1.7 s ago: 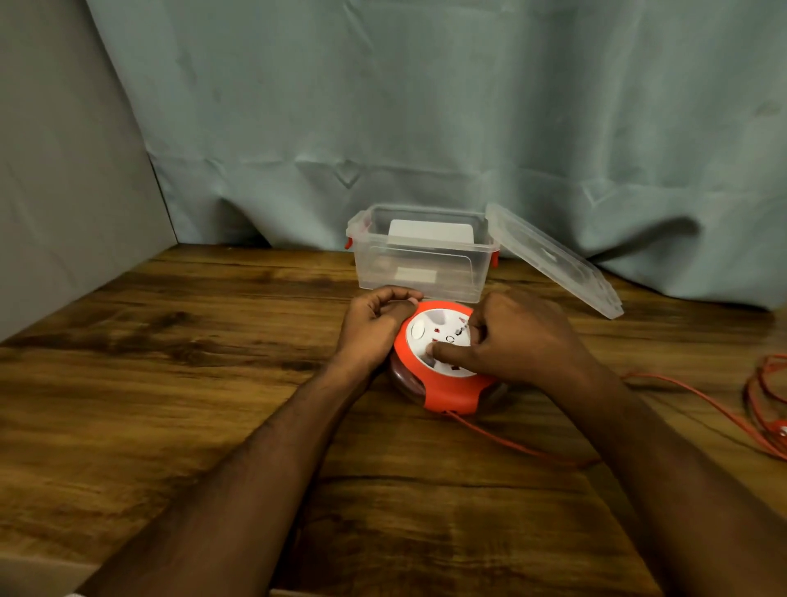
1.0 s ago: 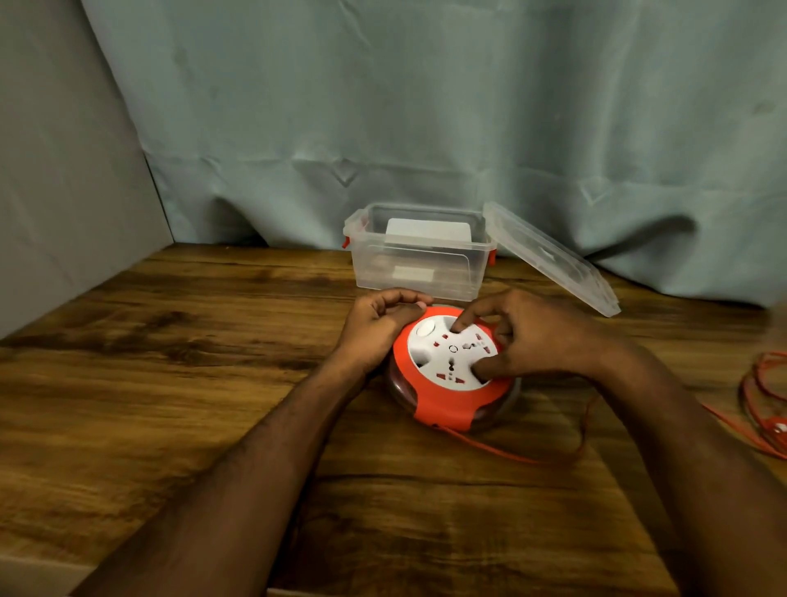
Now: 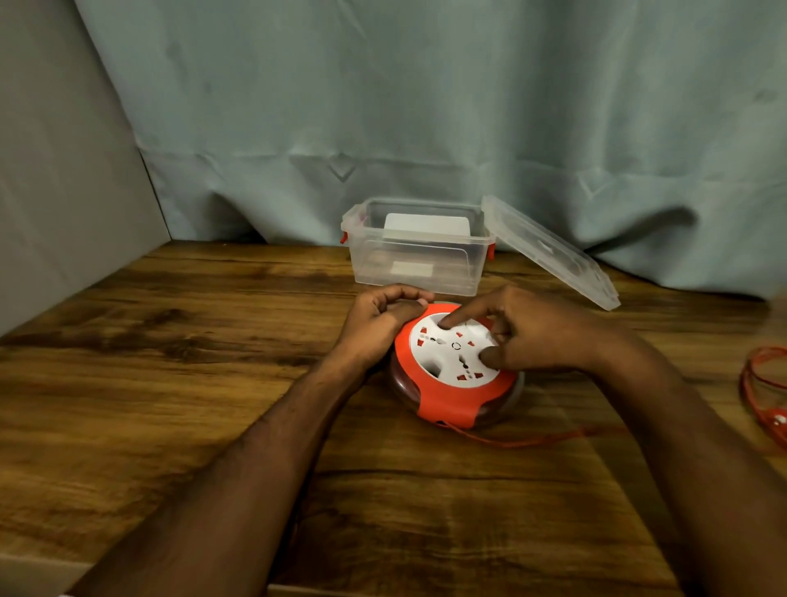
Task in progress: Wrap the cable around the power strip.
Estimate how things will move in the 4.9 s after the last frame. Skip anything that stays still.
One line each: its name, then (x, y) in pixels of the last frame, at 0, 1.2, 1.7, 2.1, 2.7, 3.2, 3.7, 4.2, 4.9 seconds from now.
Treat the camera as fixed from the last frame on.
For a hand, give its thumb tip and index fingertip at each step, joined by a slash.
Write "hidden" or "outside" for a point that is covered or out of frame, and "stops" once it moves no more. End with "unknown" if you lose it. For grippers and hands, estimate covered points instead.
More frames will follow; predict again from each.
right hand: (479, 352)/(440, 319) (438, 366)/(486, 346) (465, 341)/(445, 316) (474, 364)/(448, 322) (442, 367)/(477, 340) (422, 341)/(482, 345) (476, 359)/(446, 322) (460, 373)/(459, 327) (432, 336)/(483, 352)

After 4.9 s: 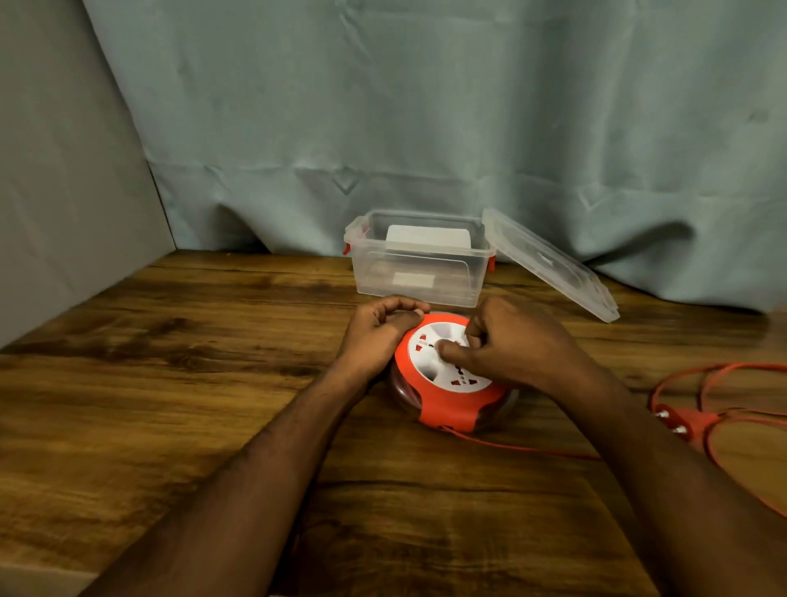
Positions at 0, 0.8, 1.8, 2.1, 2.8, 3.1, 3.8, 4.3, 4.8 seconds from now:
right hand: (433, 347)/(483, 363) (476, 365)/(446, 325) (451, 385)/(477, 350) (437, 377)/(485, 354) (420, 359)/(483, 362) (478, 374)/(441, 331) (460, 387)/(465, 346) (434, 357)/(485, 369) (481, 371)/(446, 336)

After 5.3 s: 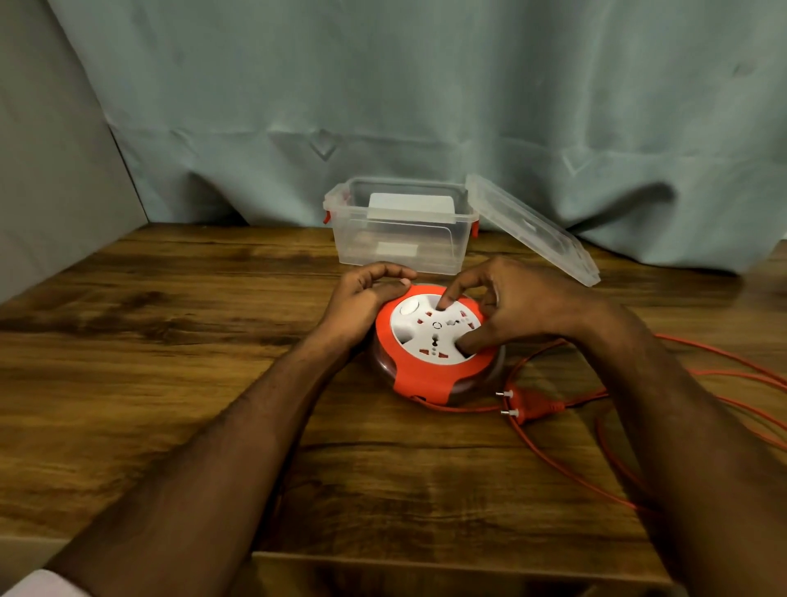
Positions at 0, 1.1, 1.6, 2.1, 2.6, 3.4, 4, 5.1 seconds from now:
left hand: (403, 286)/(412, 279) (400, 285)/(411, 279) (402, 285)/(413, 281) (398, 282)/(409, 278) (401, 284)/(411, 281) (402, 289)/(411, 276) (402, 283)/(406, 268) (396, 282)/(400, 268)
right hand: (455, 347)/(437, 304) (407, 335)/(466, 320) (465, 332)/(426, 299) (443, 347)/(449, 306) (413, 340)/(482, 329) (459, 338)/(426, 302) (444, 351)/(436, 304) (426, 321)/(460, 315)

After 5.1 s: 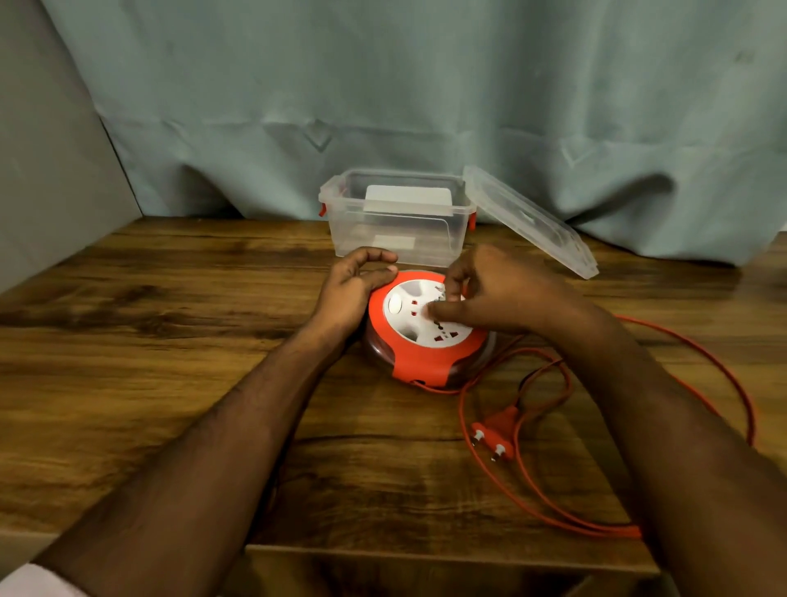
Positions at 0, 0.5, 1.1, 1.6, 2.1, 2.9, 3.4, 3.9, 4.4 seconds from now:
right hand: (422, 313)/(456, 307) (463, 326)/(425, 294) (434, 346)/(449, 307) (397, 321)/(459, 304) (453, 325)/(423, 289) (401, 326)/(462, 308) (456, 325)/(418, 291) (428, 342)/(450, 307) (430, 309)/(449, 306)

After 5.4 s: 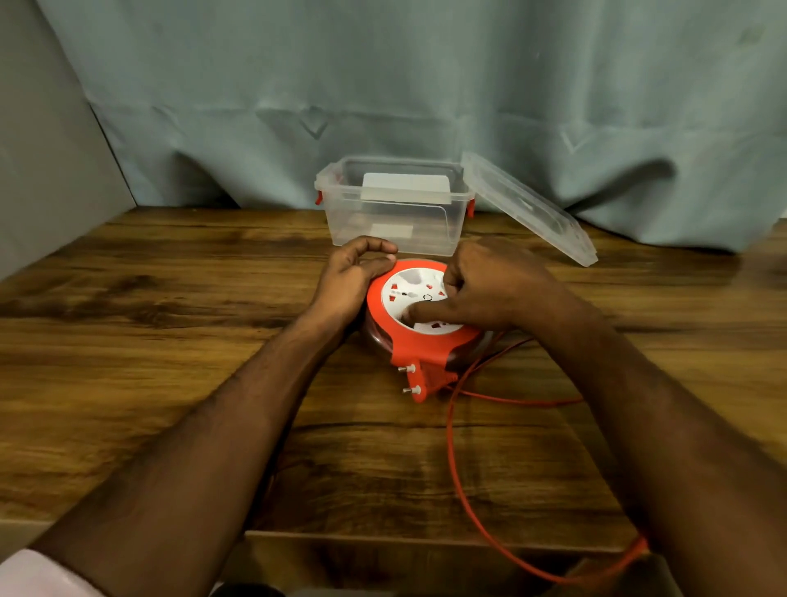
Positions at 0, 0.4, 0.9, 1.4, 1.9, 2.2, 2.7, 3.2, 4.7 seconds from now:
round orange and white extension cord reel: (427, 311) (430, 315) (429, 320) (429, 317) (431, 323) (431, 328) (429, 326) (427, 317) (430, 317)
left hand: (389, 262)/(395, 253) (392, 265)/(398, 255) (397, 268)/(401, 255) (393, 268)/(399, 254) (400, 271)/(406, 257) (403, 273)/(410, 260) (400, 272)/(406, 256) (394, 266)/(396, 249) (396, 268)/(401, 253)
right hand: (402, 312)/(463, 298) (456, 308)/(432, 280) (442, 334)/(435, 292) (405, 324)/(472, 307) (462, 312)/(420, 284) (459, 319)/(418, 289) (451, 332)/(425, 291) (428, 331)/(452, 297) (456, 314)/(427, 281)

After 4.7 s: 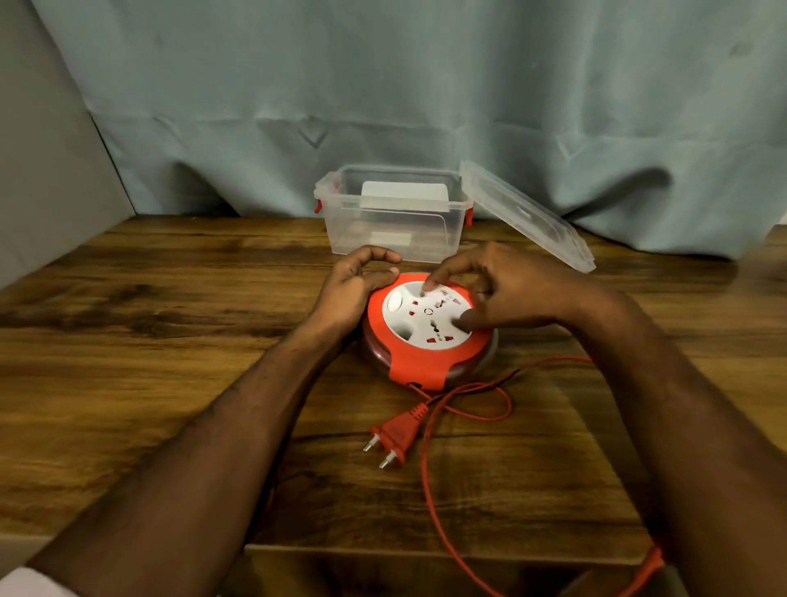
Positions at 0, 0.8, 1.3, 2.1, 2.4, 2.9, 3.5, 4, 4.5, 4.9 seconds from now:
right hand: (455, 322)/(426, 290) (426, 341)/(451, 306) (396, 321)/(452, 309) (454, 335)/(426, 298) (442, 341)/(432, 302) (399, 324)/(458, 311) (451, 335)/(423, 297) (421, 340)/(450, 311) (424, 312)/(449, 315) (462, 328)/(423, 300)

